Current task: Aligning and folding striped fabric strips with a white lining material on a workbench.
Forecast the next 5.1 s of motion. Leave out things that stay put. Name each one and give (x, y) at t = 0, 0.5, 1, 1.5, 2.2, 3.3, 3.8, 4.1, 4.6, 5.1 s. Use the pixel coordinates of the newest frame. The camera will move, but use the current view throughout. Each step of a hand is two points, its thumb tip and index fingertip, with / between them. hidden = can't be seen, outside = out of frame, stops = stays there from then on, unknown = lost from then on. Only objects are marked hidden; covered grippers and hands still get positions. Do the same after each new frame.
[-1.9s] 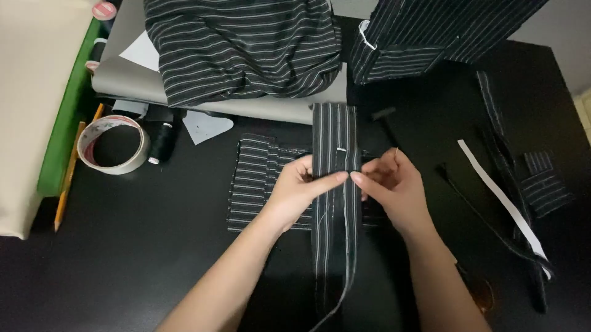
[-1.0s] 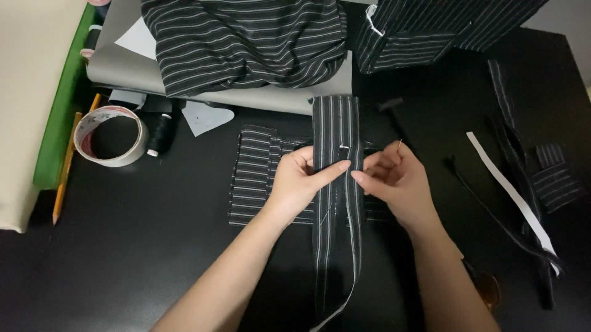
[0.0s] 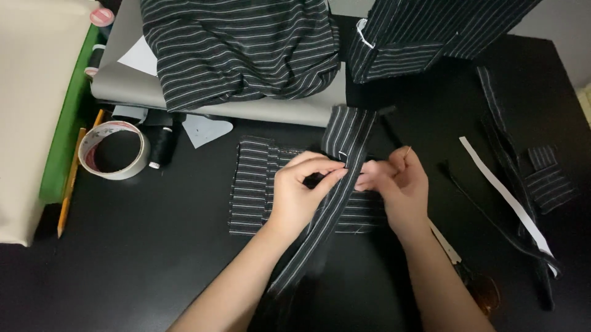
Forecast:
striped fabric zipper panel with white lining: (328, 207) (332, 212) (330, 202) (331, 205) (331, 202) (329, 198) (331, 196) (330, 197) (329, 201) (332, 205)
sewing needle with black thread: (408, 150) hidden hidden hidden hidden hidden hidden (350, 170) (349, 170) hidden
left hand: (346, 173)/(346, 166) (350, 178)/(339, 158) (336, 165)/(340, 156) (347, 173)/(343, 162) (346, 170)/(343, 160) (347, 173)/(344, 159) (346, 171)/(343, 152) (347, 173)/(345, 153) (347, 175)/(344, 158) (347, 177)/(348, 167)
right hand: (376, 170)/(398, 173) (375, 170)/(393, 176) (356, 171)/(387, 165) (355, 171)/(402, 168) (357, 171)/(383, 169) (397, 160)/(397, 159) (369, 175)/(365, 156) (360, 183)/(357, 181) (358, 181)/(354, 184) (354, 179)/(354, 183)

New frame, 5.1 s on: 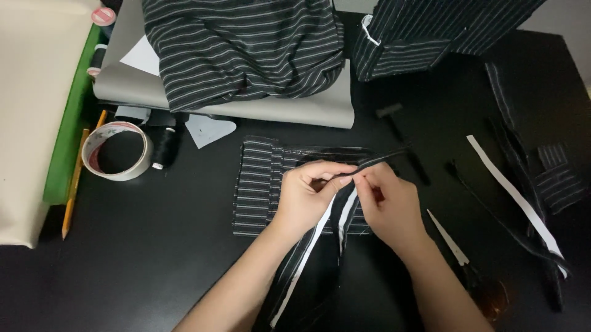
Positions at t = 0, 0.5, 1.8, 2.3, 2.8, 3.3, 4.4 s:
striped fabric zipper panel with white lining: (336, 206) (325, 206) (346, 211) (348, 219) (348, 216) (345, 222) (340, 202)
left hand: (352, 178)/(353, 168) (334, 171)/(347, 170) (361, 184)/(356, 163) (362, 196)/(356, 170) (365, 188)/(369, 173) (358, 197)/(372, 185) (359, 180)/(362, 170)
right hand: (359, 179)/(358, 184) (352, 175)/(352, 175) (384, 163)/(382, 158) (410, 154)/(405, 156) (479, 146)/(472, 156) (504, 147)/(496, 148) (376, 170)/(416, 170)

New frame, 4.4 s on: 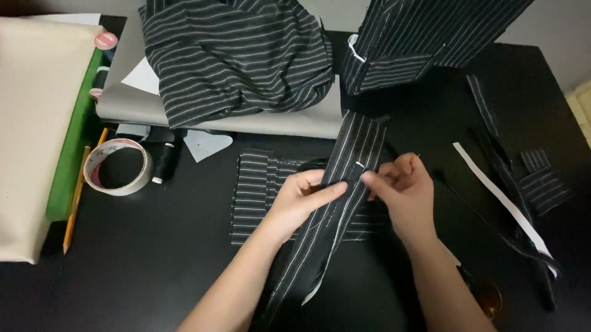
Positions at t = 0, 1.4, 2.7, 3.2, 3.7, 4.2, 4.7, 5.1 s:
sewing needle with black thread: (418, 156) (392, 157) (348, 183) (348, 185) (347, 181) (346, 180) (348, 181) (354, 182)
left hand: (349, 187)/(352, 178) (341, 184)/(338, 171) (340, 188)/(338, 178) (346, 189)/(345, 176) (340, 184)/(340, 171) (343, 184)/(337, 173) stops
right hand: (365, 177)/(403, 177) (395, 168)/(383, 147) (356, 193)/(355, 194) (352, 191)/(350, 194) (350, 189)/(349, 194) (354, 190)/(350, 192) (357, 190)/(353, 192) (361, 189)/(358, 188)

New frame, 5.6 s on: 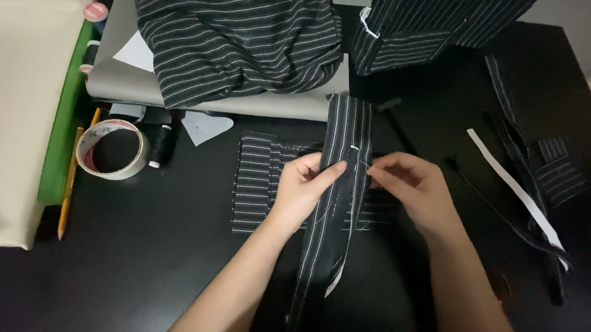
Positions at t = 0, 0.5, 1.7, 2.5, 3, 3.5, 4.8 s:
striped fabric zipper panel with white lining: (336, 198) (334, 198) (335, 204) (333, 211) (334, 212) (335, 214) (330, 201)
left hand: (346, 166)/(348, 161) (354, 170)/(352, 161) (357, 175)/(352, 162) (345, 177)/(357, 176) (337, 170)/(356, 171) (338, 176)/(358, 173) (329, 170)/(325, 156)
right hand: (372, 172)/(368, 170) (372, 175)/(370, 171) (365, 179)/(365, 176) (363, 177)/(367, 180) (350, 173)/(359, 177) (349, 182)/(361, 188) (388, 162)/(389, 139)

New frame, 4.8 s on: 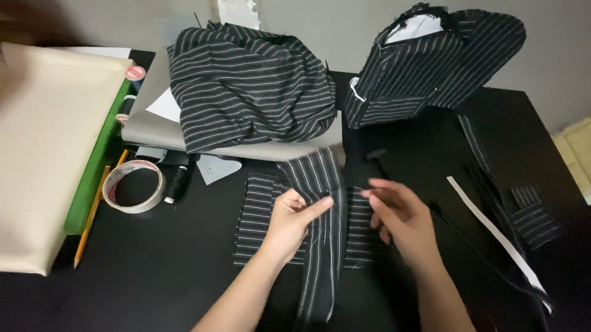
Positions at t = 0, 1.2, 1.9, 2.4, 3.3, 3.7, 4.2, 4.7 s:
striped fabric zipper panel with white lining: (324, 236) (332, 251) (332, 250) (330, 259) (332, 256) (333, 243) (335, 247) (334, 248)
left hand: (323, 207)/(320, 195) (352, 229)/(349, 211) (356, 230)/(350, 209) (355, 236)/(355, 219) (358, 235)/(355, 214) (351, 223)/(349, 205) (350, 229)/(349, 211) (350, 230)/(350, 213)
right hand: (374, 201)/(374, 182) (353, 209)/(352, 218) (343, 213)/(358, 223) (348, 223)/(348, 224) (381, 195)/(384, 195) (426, 181)/(422, 192) (443, 180)/(436, 190) (453, 183)/(447, 186)

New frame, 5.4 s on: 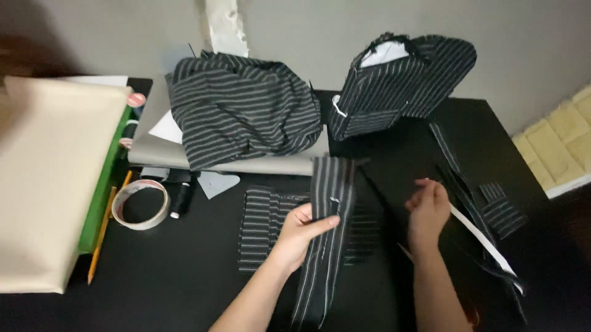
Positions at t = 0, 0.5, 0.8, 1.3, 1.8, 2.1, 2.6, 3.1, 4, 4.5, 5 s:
striped fabric zipper panel with white lining: (326, 242) (324, 239) (325, 243) (325, 241) (327, 237) (332, 239) (323, 229) (329, 232) stops
sewing needle with black thread: hidden hidden hidden (373, 191) (372, 193) (374, 193) (385, 192) (398, 190) (368, 193) (372, 191) (378, 191)
left hand: (339, 222)/(337, 208) (333, 206)/(335, 203) (315, 209)/(319, 212) (313, 202)/(322, 209) (334, 208)/(325, 195) (335, 210)/(321, 204) (335, 211)/(329, 196) (339, 212)/(337, 204) (329, 202)/(331, 195) (336, 209)/(335, 197) (341, 216)/(335, 200)
right hand: (436, 182)/(418, 185) (342, 212)/(356, 212) (341, 216)/(366, 214) (340, 215)/(364, 211) (352, 209)/(369, 213) (352, 212)/(370, 214) (352, 206)/(364, 213) (353, 202)/(383, 206) (334, 226)/(354, 208) (337, 222)/(363, 208) (343, 214)/(369, 208)

